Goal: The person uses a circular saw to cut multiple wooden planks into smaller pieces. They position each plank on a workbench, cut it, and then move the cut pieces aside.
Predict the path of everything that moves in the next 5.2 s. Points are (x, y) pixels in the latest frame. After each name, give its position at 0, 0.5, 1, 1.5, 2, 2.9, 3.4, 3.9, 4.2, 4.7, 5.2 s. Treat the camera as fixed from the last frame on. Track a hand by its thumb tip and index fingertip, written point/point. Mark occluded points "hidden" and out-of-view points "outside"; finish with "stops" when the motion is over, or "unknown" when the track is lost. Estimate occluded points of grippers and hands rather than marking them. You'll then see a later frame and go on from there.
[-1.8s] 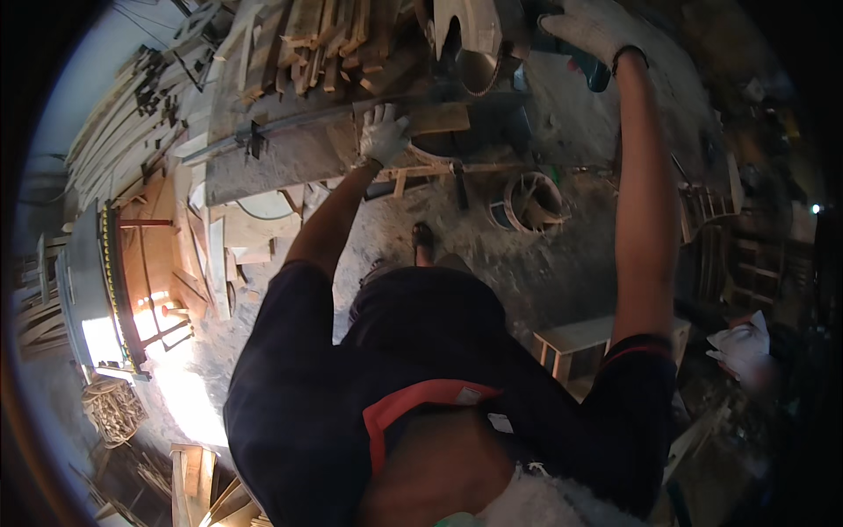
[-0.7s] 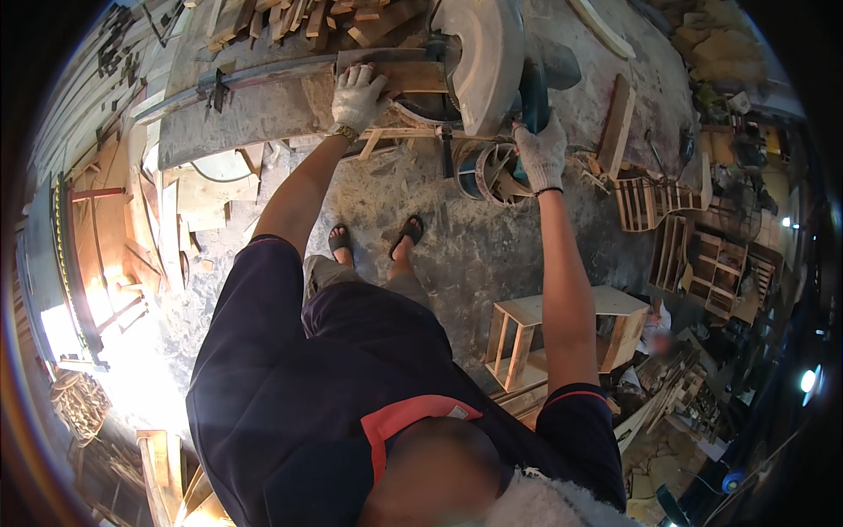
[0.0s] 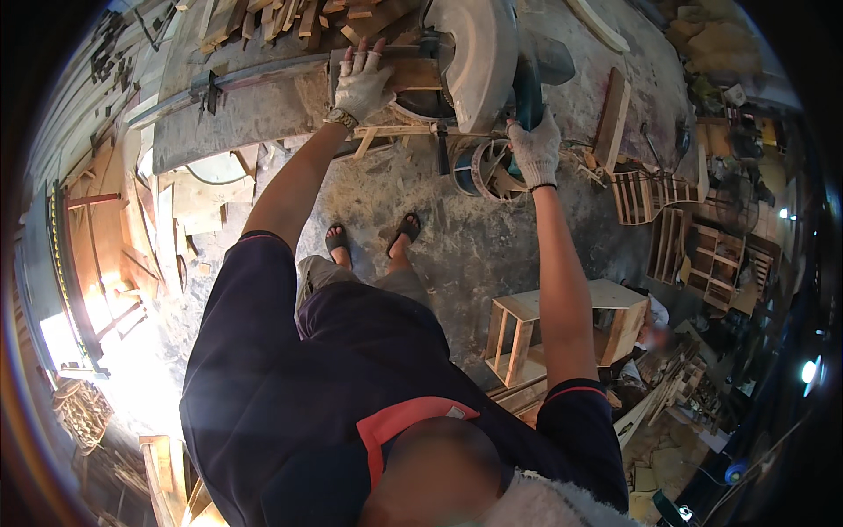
teal miter saw with silver guard: (495, 63) (499, 65) (498, 67) (498, 67) (495, 71) outside stops
short brown plank: (395, 74) (397, 73) (396, 73) (396, 73) (395, 74) (307, 250) (326, 291) (475, 267) (484, 269) hidden hidden
small wooden block: hidden hidden hidden hidden hidden (456, 74) (476, 185) (513, 284) (507, 283) (616, 292) (615, 288)
left hand: (399, 87)/(388, 68) (399, 88)/(388, 68) (396, 90)/(386, 68) (396, 90)/(386, 68) (397, 91)/(388, 68) (317, 286)/(294, 264) (340, 322)/(315, 304) (445, 276)/(467, 252) (483, 280)/(500, 248) (510, 275)/(515, 248) (483, 285)/(484, 259)
right hand: (513, 121)/(525, 111) (517, 121)/(536, 110) (513, 124)/(529, 117) (513, 123)/(528, 116) (511, 130)/(523, 128) (461, 64)/(473, 75) (475, 189)/(469, 181) (509, 258)/(494, 263) (502, 275)/(496, 273) (603, 291)/(597, 290) (509, 276)/(509, 276)

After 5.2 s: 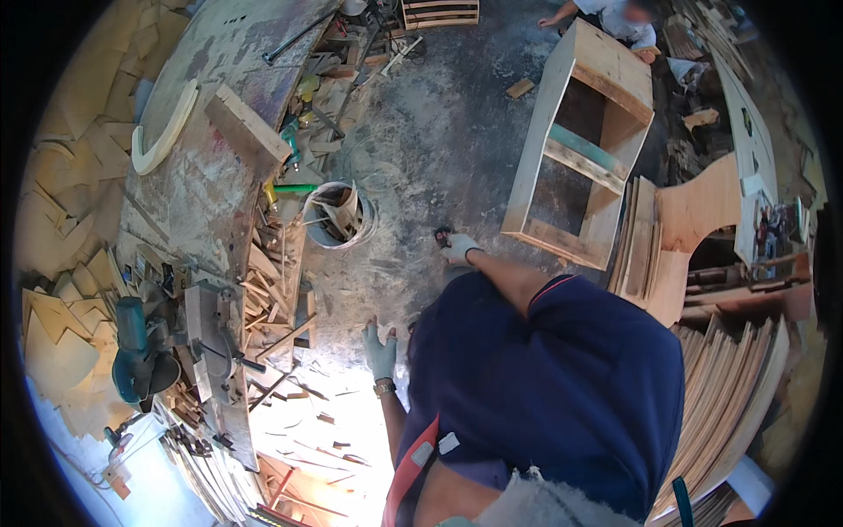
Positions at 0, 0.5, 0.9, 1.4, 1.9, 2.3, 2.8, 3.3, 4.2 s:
long brown plank: hidden hidden hidden (147, 394) (135, 371) (165, 435) (234, 458) (264, 476) (242, 501)
left hand: (394, 330)/(373, 314) (386, 363)/(370, 354) (297, 419)/(294, 413) (202, 408)/(199, 408) (181, 358)/(170, 361) (210, 477)/(209, 467) (362, 475)/(359, 484) (376, 499)/(359, 487) (280, 509)/outside
right hand: (438, 251)/(446, 243) (478, 223)/(485, 233) (404, 264)/(405, 259) (348, 305)/(346, 286) (339, 330)/(342, 320) (277, 406)/(281, 396) (223, 426)/(232, 427) (229, 425)/(231, 422) (272, 466)/(265, 442)

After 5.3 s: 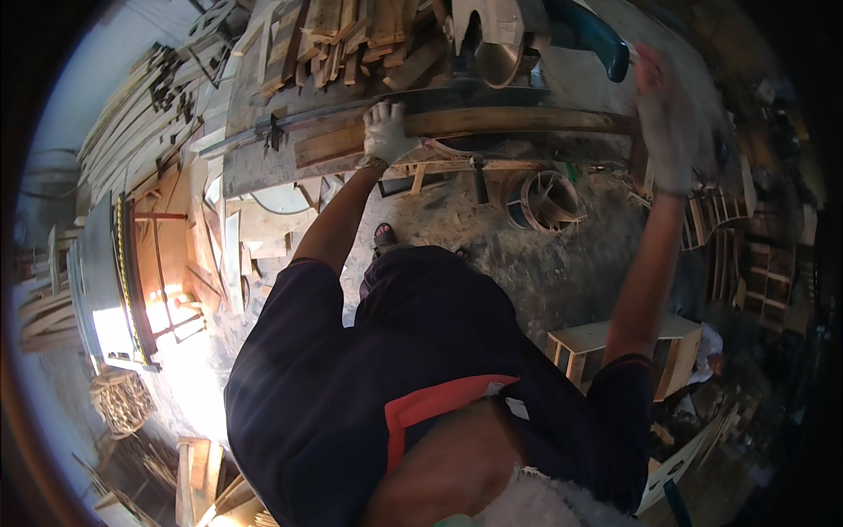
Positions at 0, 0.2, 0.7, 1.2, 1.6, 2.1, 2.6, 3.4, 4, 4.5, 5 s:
teal miter saw with silver guard: (520, 32) (523, 30) (527, 63) (503, 83) (495, 87) (503, 73) (523, 22) stops
long brown plank: (461, 121) (462, 115) (430, 111) (498, 108) (510, 106) (489, 106) (570, 120) (557, 118) (544, 155) (523, 210) (449, 145)
cut brown plank piece: hidden hidden hidden hidden hidden hidden (429, 204) (579, 278) (621, 106) stops
left hand: (421, 139)/(397, 103) (413, 130)/(381, 99) (396, 129)/(372, 82) (389, 132)/(372, 92) (385, 132)/(369, 93) (382, 137)/(364, 91) (425, 222)/(421, 186) (479, 143)/(466, 111) (513, 243)/(493, 220) (483, 240)/(509, 209) (429, 161)/(418, 123)
right hand: (636, 59)/(644, 47) (570, 18)/(585, 7) (561, 69)/(563, 66) (524, 150)/(536, 139) (509, 164)/(526, 145) (518, 139)/(535, 130) (557, 114)/(555, 120) (542, 343)/(535, 335) (532, 178)/(527, 184) (539, 283)/(546, 283) (623, 161)/(632, 152)

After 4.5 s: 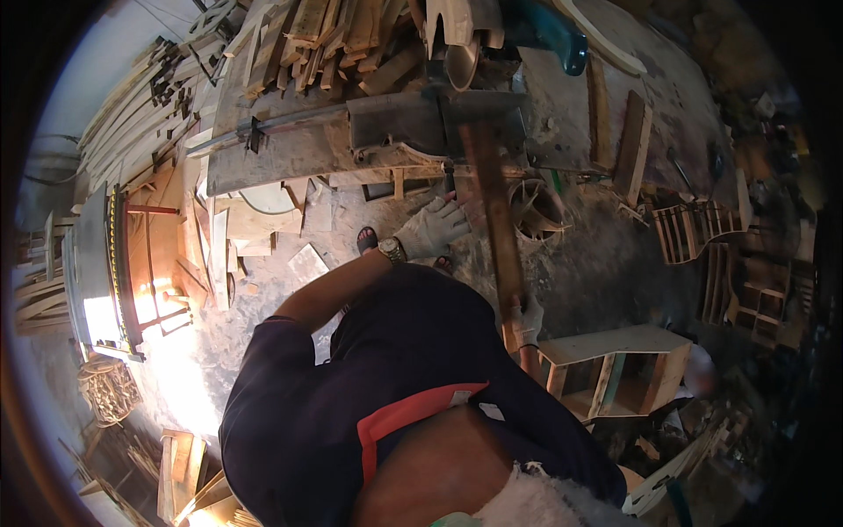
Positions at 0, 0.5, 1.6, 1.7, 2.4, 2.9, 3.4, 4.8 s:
teal miter saw with silver guard: (490, 29) (490, 29) (487, 54) (488, 56) (481, 83) (467, 96) (484, 43) (482, 20)
long brown plank: (495, 217) (415, 150) (356, 129) (353, 130) (368, 120) (379, 124) (369, 142) (629, 143)
small wooden offcut: hidden hidden hidden hidden hidden hidden (483, 114) (383, 220)
left hand: (453, 247)/(479, 216) (403, 166)/(394, 128) (383, 143)/(364, 94) (381, 143)/(363, 95) (371, 137)/(354, 105) (362, 139)/(344, 104) (362, 162)/(349, 120) (391, 216)/(370, 201)
right hand: (512, 293)/(521, 293) (595, 166)/(608, 158) (531, 90)/(544, 79) (532, 89)/(544, 79) (509, 149)/(522, 135) (481, 178)/(503, 156) (513, 59)/(522, 66) (624, 192)/(615, 186)

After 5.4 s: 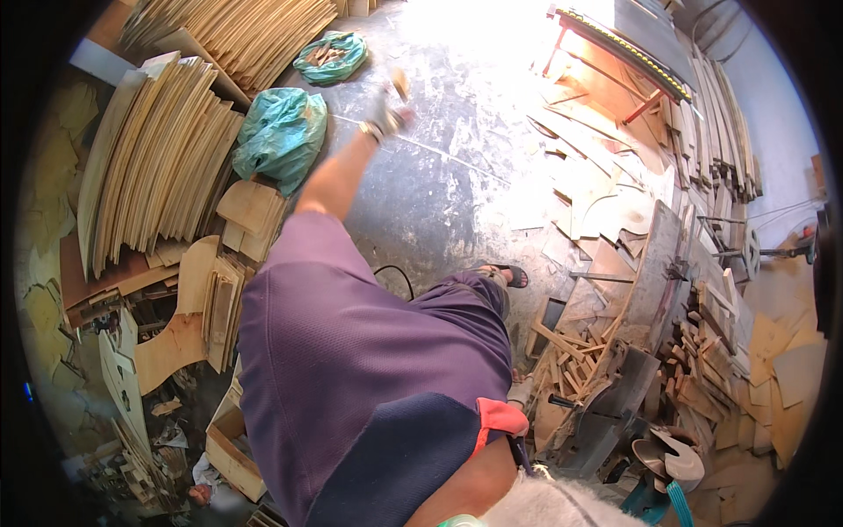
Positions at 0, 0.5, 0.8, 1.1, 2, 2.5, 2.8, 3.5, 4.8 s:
long brown plank: outside outside (557, 523) stops
wide pale plank: hidden hidden (722, 359) (722, 359) (731, 366) (697, 346) (694, 343) (704, 326) (596, 291)
left hand: (393, 88)/(409, 107) (513, 215)/(509, 221) (639, 320)/(639, 314) (679, 357)/(679, 347) (710, 340)/(716, 342) (667, 300)/(679, 304) (678, 296)/(681, 291) (656, 252)/(655, 250) (544, 143)/(581, 133)
right hand: (534, 375)/(523, 375) (489, 390)/(482, 391) (415, 378)/(414, 368) (425, 359)/(422, 351) (451, 359)/(446, 353) (418, 379)/(413, 375) (426, 376)/(420, 372) (490, 361)/(485, 360) (574, 238)/(572, 231)

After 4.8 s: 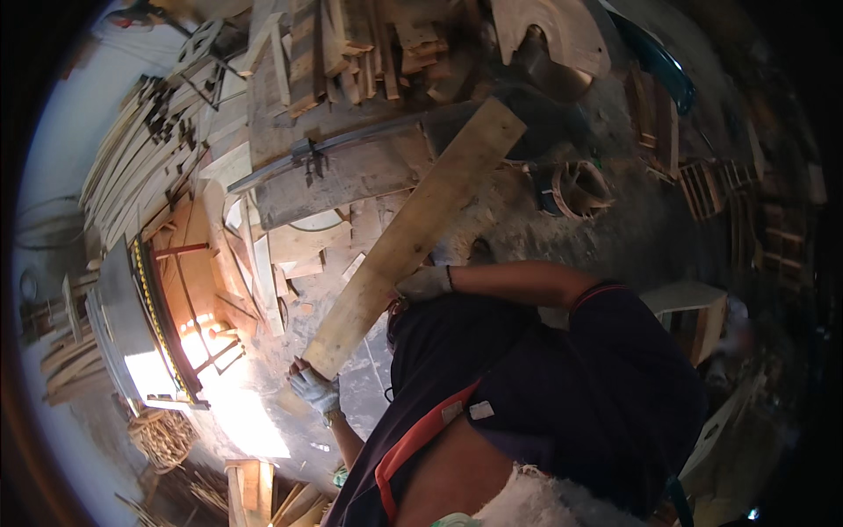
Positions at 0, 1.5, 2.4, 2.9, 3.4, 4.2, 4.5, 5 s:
teal miter saw with silver guard: (580, 40) (567, 33) (555, 91) (545, 104) (536, 105) (561, 53) (556, 38) (566, 51)
wide pale plank: (411, 237) (477, 129) (486, 131) (491, 130) (496, 127) (448, 159) (372, 167) (437, 135)
left hand: (330, 365)/(294, 354) (428, 161)/(395, 109) (453, 154)/(435, 103) (446, 160)/(434, 108) (438, 158)/(426, 107) (425, 182)/(423, 132) (370, 179)/(361, 155) (403, 131)/(409, 124)
right hand: (389, 302)/(381, 301) (631, 30)/(620, 6) (591, 160)/(599, 143) (578, 173)/(590, 151) (570, 178)/(583, 151) (605, 78)/(612, 74) (594, 23)/(598, 27) (610, 32)/(615, 32)

